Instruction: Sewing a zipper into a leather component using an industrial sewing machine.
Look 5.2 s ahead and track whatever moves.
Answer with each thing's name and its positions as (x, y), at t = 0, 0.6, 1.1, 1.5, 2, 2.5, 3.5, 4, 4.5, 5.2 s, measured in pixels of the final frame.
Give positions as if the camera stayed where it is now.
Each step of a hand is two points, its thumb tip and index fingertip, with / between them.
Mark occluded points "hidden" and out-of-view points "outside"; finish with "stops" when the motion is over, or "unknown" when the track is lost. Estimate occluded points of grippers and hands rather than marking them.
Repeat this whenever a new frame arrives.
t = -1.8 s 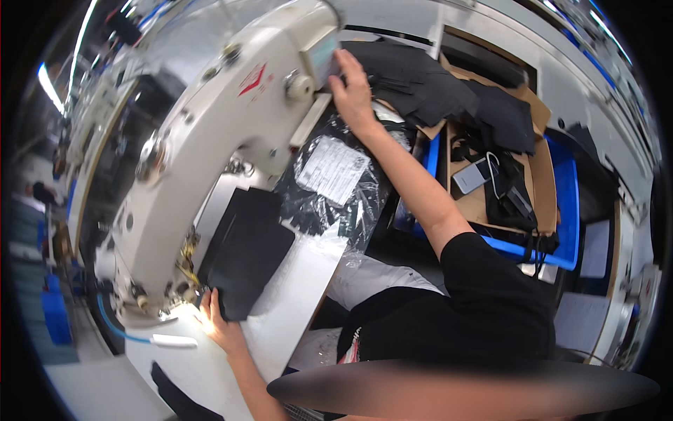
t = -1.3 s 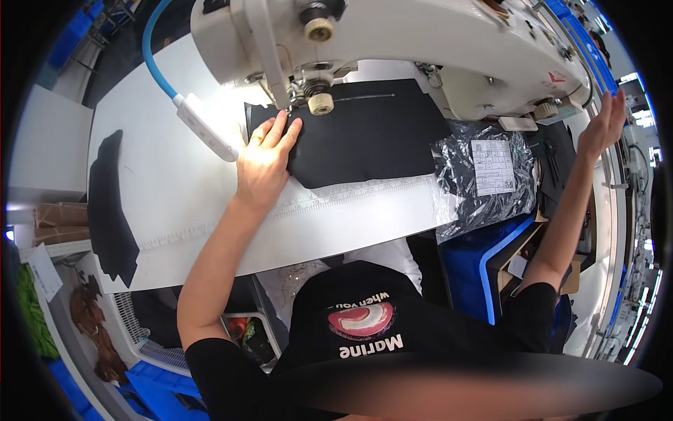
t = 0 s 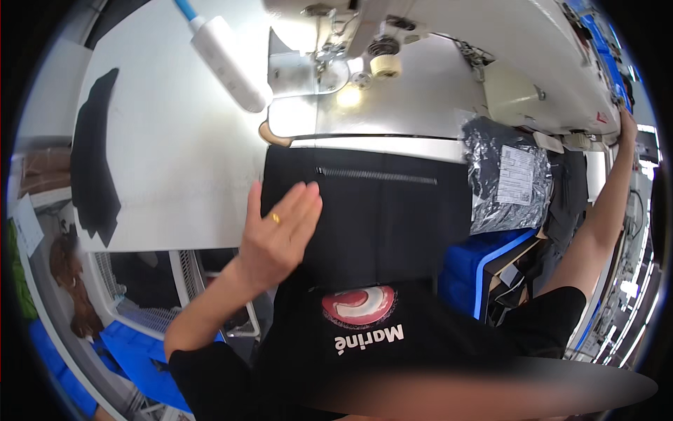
black leather panel with sewn zipper: (366, 210) (356, 235) (351, 234) (362, 231) (369, 228) (337, 194) (350, 138) (336, 142) (294, 149) (285, 155)
metal thread snips: (473, 55) (457, 41) (443, 30) (384, 141) (337, 152) (397, 86) hidden hidden (449, 100) (449, 100)
left hand: (303, 210)/(315, 190) (296, 261)/(316, 236) (285, 188)/(286, 163) (308, 197)/(298, 189) (306, 206)/(303, 203) (264, 133)/(260, 131) (276, 100)/(271, 88) (253, 98)/(251, 90) (214, 111)/(217, 110) (202, 111)/(208, 114)
right hand: (623, 102)/(621, 105) (458, 58)/(471, 47) (455, 32)/(459, 32) (384, 151)/(385, 134) (346, 164)/(352, 145) (392, 95)/(393, 80) (424, 81)/(422, 94) (410, 80)/(406, 96) (377, 104)/(362, 92) (357, 105)/(348, 94)

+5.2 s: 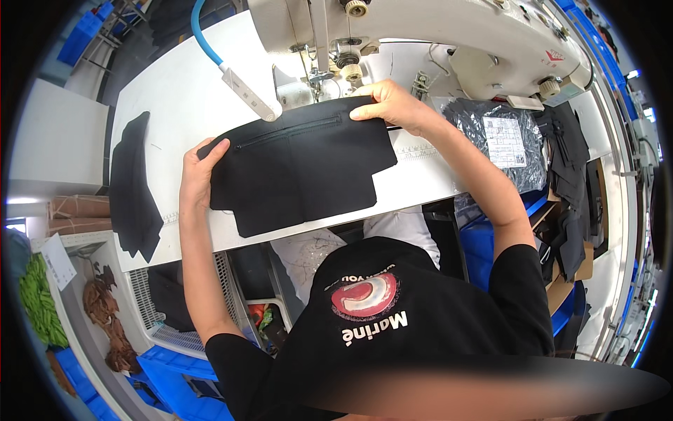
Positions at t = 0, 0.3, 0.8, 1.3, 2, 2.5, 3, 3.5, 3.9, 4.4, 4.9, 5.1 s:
black leather panel with sewn zipper: (300, 166) (300, 171) (299, 172) (299, 173) (295, 189) (290, 191) (268, 193) (175, 93) (141, 93) stops
left hand: (227, 140)/(232, 143) (229, 141)/(233, 143) (228, 145)/(232, 148) (226, 149)/(227, 144) (324, 157)/(327, 145) (317, 193)/(328, 193) (326, 194)/(341, 182) (156, 121)/(159, 118) (161, 86)/(161, 87) (151, 197)/(140, 196) (128, 210)/(111, 204) (134, 203)/(130, 199)
right hand: (349, 115)/(341, 109) (341, 134)/(335, 125) (348, 105)/(345, 116) (360, 121)/(363, 124) (366, 156)/(358, 150) (351, 184)/(342, 176) (371, 182)/(372, 190) (369, 140)/(362, 129) (375, 134)/(366, 126) (375, 132)/(366, 130) (317, 165)/(297, 132) (282, 180)/(270, 133)

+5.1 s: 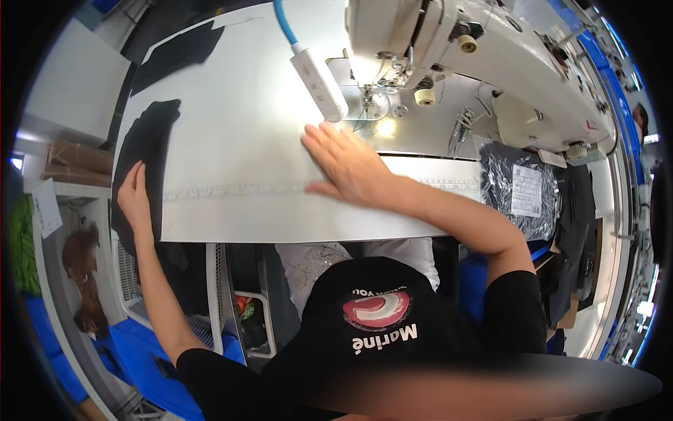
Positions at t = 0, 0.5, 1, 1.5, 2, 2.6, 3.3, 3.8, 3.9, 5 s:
metal thread snips: (461, 131) (465, 123) (471, 85) stops
black leather panel with slot: (137, 163) (111, 145) (321, 211) (333, 203) (330, 194) (329, 180) (341, 164) stops
dark gray lining fabric piece: hidden hidden hidden hidden (575, 190) (620, 177) (444, 157) (439, 187) stops
left hand: (141, 167)/(137, 161) (118, 162)/(118, 160) (316, 159)/(311, 142) (319, 154)/(329, 116) (345, 122)/(334, 123) (337, 86)/(315, 91) (383, 207)/(409, 166) (391, 190)/(404, 179) (388, 189)/(402, 179) (395, 191)/(392, 184)
right hand: (312, 180)/(310, 129) (471, 126)/(461, 112) (487, 112)/(491, 87) (579, 198)/(583, 191) (580, 183)/(585, 181) (614, 207)/(612, 199) (467, 183)/(468, 172) (464, 232)/(469, 211) (479, 219)/(484, 205) (473, 195)/(479, 195)

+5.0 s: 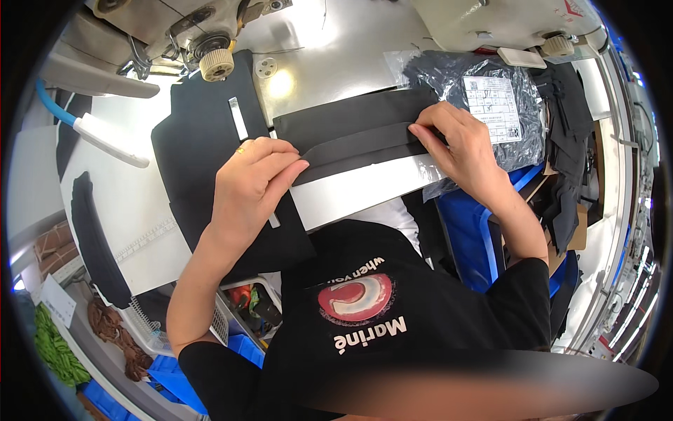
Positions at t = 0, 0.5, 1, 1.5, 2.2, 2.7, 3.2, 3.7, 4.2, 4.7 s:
dark gray lining fabric piece: (355, 135) (352, 133) (367, 131) (351, 166) (343, 146) stops
black zipper: hidden hidden hidden (460, 181) (384, 183) (335, 149) (339, 145) (333, 152) (333, 157) (334, 151)
left hand: (300, 167)/(293, 160) (290, 163)/(301, 152) (301, 198)/(298, 167) (305, 149)/(301, 111) (313, 139)/(308, 110) (314, 145)/(312, 125) (309, 133)/(315, 110) (307, 139)/(316, 119) (310, 126)/(310, 103) (314, 118)/(310, 95)
right hand: (415, 132)/(424, 131) (408, 129)/(408, 114) (407, 190)/(418, 139) (478, 184)/(484, 181) (406, 176)/(399, 163) (337, 118)/(321, 101) (340, 108)/(328, 86) (342, 111)/(324, 88) (353, 125)/(329, 104) (374, 211)/(362, 197)

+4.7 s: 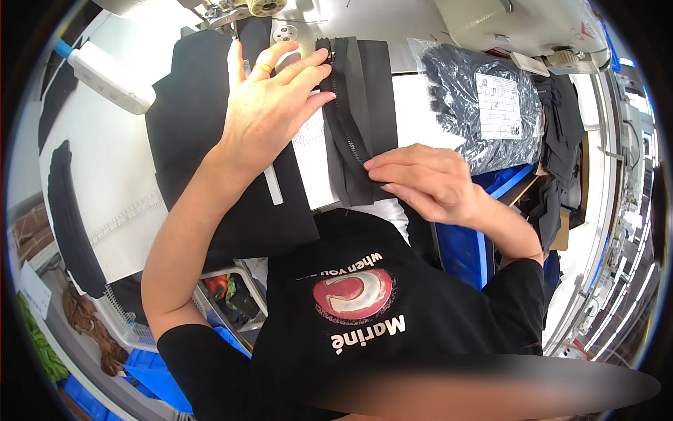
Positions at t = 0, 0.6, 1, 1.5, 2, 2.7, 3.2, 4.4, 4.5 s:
black leather panel with slot: (216, 147) (216, 147) (216, 147) (216, 147) (210, 168) (229, 160) (235, 144) (235, 153) (234, 152)
dark gray lining fabric piece: (363, 121) (363, 121) (363, 121) (369, 123) (322, 143) (311, 122) stops
black zipper: (345, 128) (339, 124) (344, 129) (340, 128) (297, 144) (284, 137) (280, 126) stops
left hand: (324, 94)/(323, 69) (325, 106)/(320, 65) (333, 121)/(322, 70) (312, 198)/(308, 140) (228, 261)/(223, 221) (266, 252)/(272, 228) (279, 236)/(287, 218) stops
right hand: (381, 194)/(373, 177) (358, 214)/(349, 197) (344, 95)/(340, 68) (346, 104)/(341, 75) (302, 120)/(295, 90) (290, 115)/(273, 86) (300, 113)/(278, 90) (287, 111)/(267, 78) (288, 110)/(269, 78)

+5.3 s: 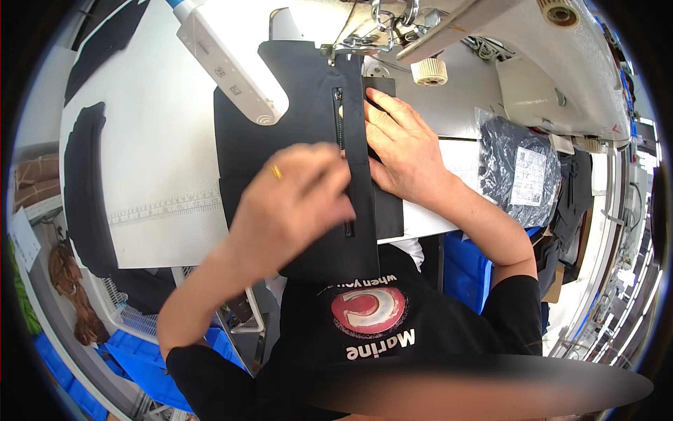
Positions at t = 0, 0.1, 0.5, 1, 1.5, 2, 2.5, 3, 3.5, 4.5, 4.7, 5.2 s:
black leather panel with slot: (300, 158) (303, 163) (303, 165) (305, 163) (305, 162) (305, 159) (305, 161) (305, 160) (307, 151) (312, 148) (312, 151) (309, 154)
dark gray lining fabric piece: (385, 163) (386, 163) (384, 164) (386, 160) (386, 174) (386, 175) (386, 176) (386, 176) (387, 170) (392, 136) stops
black zipper: (342, 147) (344, 163) (343, 164) (343, 164) (341, 165) (343, 164) (343, 164) (341, 163) (345, 149) (350, 138) (350, 139) (343, 138)
left hand: (336, 221)/(345, 180) (318, 145)/(328, 115) (327, 127)/(329, 105) (332, 142)/(336, 107) (331, 143)/(331, 109) (330, 143)/(331, 109) (330, 143)/(332, 110) (332, 142)/(332, 109) (335, 121)/(336, 89) (342, 116)/(339, 82) (343, 120)/(339, 81) (337, 115)/(333, 78)
right hand: (362, 153)/(358, 123) (361, 153)/(357, 122) (360, 154)/(354, 122) (381, 128)/(377, 100) (353, 142)/(353, 101) (350, 141)/(348, 97) (351, 141)/(352, 98) (349, 153)/(352, 100) (355, 132)/(360, 85) (630, 115)/(624, 114) (628, 127)/(620, 121) (435, 106)/(424, 91)

